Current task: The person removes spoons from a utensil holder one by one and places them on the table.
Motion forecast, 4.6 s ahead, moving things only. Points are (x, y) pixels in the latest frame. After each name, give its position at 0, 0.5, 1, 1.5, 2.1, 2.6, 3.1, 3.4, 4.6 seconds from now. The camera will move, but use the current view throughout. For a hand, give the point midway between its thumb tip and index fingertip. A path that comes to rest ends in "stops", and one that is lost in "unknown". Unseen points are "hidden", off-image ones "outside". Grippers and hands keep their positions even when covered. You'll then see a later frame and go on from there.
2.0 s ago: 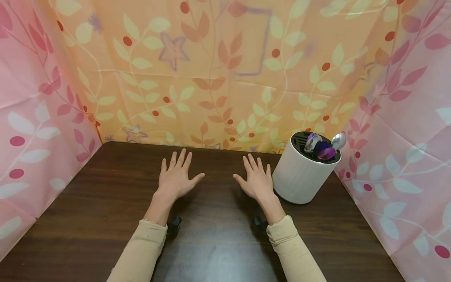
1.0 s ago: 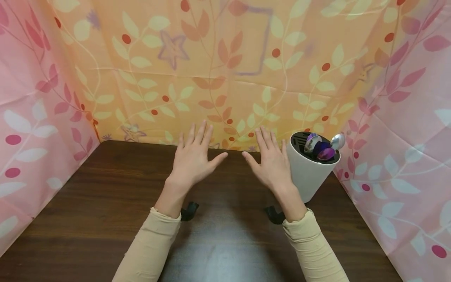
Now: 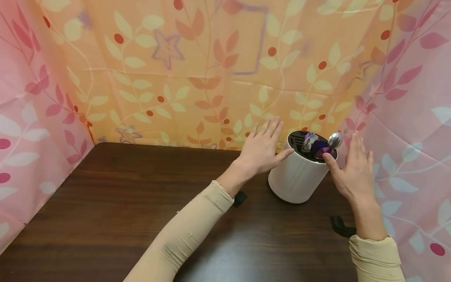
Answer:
white utensil holder: (300, 170) (301, 170) (299, 170) (289, 167) (267, 165) (243, 164) (222, 165) (213, 167) (212, 166)
pink-handled silver spoon: (335, 141) (335, 141) (332, 141) (319, 139) (294, 135) (268, 132) (247, 132) (236, 133) (233, 134)
iridescent magenta spoon: (323, 152) (323, 152) (321, 154) (309, 151) (284, 148) (257, 147) (232, 147) (218, 147) (216, 147)
dark purple spoon: (318, 146) (318, 146) (316, 147) (303, 145) (278, 143) (251, 141) (226, 142) (212, 141) (209, 141)
left hand: (288, 135) (300, 147) (296, 149) (284, 146) (259, 146) (233, 144) (210, 145) (200, 145) (199, 145)
right hand: (341, 142) (336, 153) (330, 153) (315, 151) (290, 148) (265, 146) (244, 146) (233, 149) (241, 124)

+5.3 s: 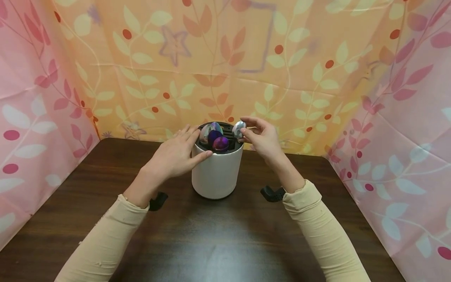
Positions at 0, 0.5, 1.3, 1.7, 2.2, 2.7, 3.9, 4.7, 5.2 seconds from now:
pink-handled silver spoon: (239, 132) (239, 131) (260, 123) (274, 129) (268, 159) (253, 175) (243, 187) (241, 191) (242, 192)
right hand: (239, 124) (246, 116) (282, 97) (301, 100) (281, 129) (260, 149) (247, 162) (243, 168) (245, 171)

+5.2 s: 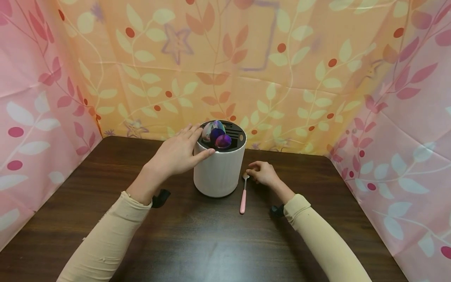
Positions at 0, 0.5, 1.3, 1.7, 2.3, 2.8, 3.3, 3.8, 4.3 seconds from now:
iridescent magenta spoon: (223, 141) (223, 141) (223, 141) (223, 141) (223, 141) (223, 141) (223, 141) (225, 139) (233, 133)
right hand: (247, 170) (251, 170) (256, 146) (245, 139) (227, 139) (224, 140) (224, 140) (226, 136) (236, 128)

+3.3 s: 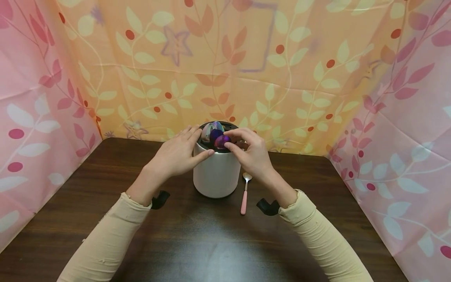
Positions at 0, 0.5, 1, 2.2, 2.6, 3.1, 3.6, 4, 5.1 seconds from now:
iridescent magenta spoon: (223, 142) (225, 140) (232, 134) (254, 130) (272, 127) (282, 144) (274, 165) (268, 178) (261, 186)
right hand: (223, 140) (225, 136) (235, 128) (279, 110) (302, 108) (310, 123) (290, 141) (279, 150) (267, 159)

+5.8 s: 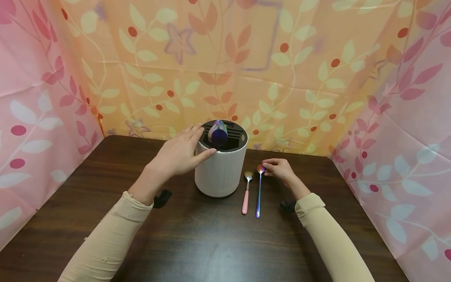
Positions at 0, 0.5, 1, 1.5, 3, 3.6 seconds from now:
dark purple spoon: (219, 136) (219, 136) (219, 136) (219, 136) (219, 137) (228, 132)
right hand: (263, 164) (261, 166) (263, 168) (266, 159) (220, 135) (229, 127)

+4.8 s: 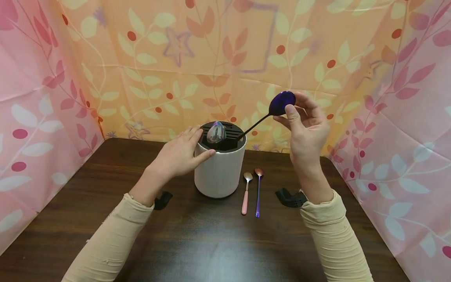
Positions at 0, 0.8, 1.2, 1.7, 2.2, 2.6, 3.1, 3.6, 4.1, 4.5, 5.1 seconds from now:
dark purple spoon: (264, 119) (288, 147) (281, 167) (275, 182) (274, 188) (271, 190) stops
right hand: (289, 99) (316, 124) (299, 141) (283, 153) (278, 161) (273, 165) (273, 168) (277, 169) (275, 153) (264, 136) (234, 131)

